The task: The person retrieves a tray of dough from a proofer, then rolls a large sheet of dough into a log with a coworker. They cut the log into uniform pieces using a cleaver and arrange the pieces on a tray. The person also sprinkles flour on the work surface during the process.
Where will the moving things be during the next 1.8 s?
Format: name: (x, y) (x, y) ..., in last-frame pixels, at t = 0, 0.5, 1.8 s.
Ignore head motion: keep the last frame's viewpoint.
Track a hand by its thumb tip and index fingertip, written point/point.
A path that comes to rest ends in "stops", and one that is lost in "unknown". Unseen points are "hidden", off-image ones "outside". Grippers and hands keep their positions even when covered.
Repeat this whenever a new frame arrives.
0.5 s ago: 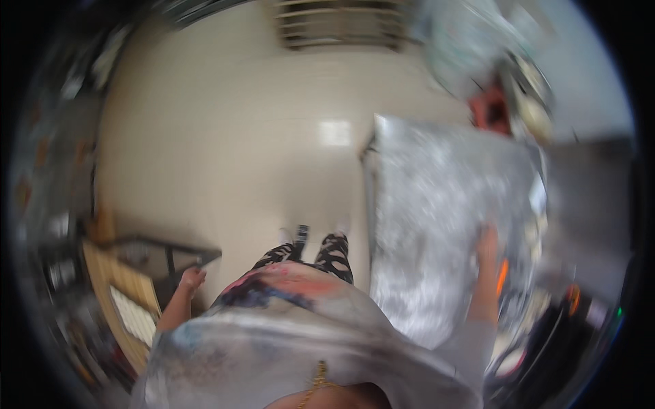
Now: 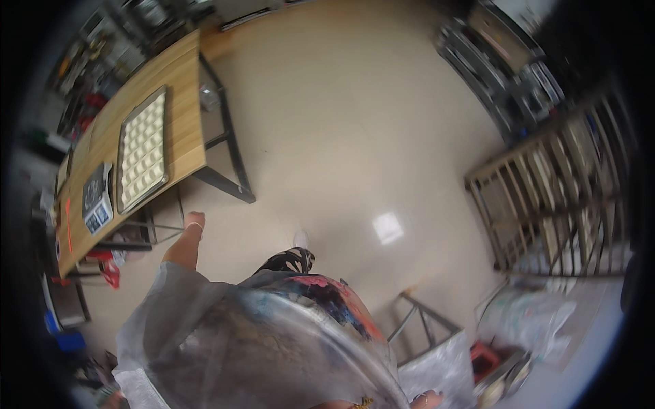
metal tray of dough pieces: (143, 149) (140, 143) (130, 133)
left hand: (201, 218)/(200, 221) (170, 198)/(166, 204) (184, 208)/(180, 212)
right hand: (433, 391)/(440, 389) (456, 173)/(453, 165) (172, 94)/(172, 93)

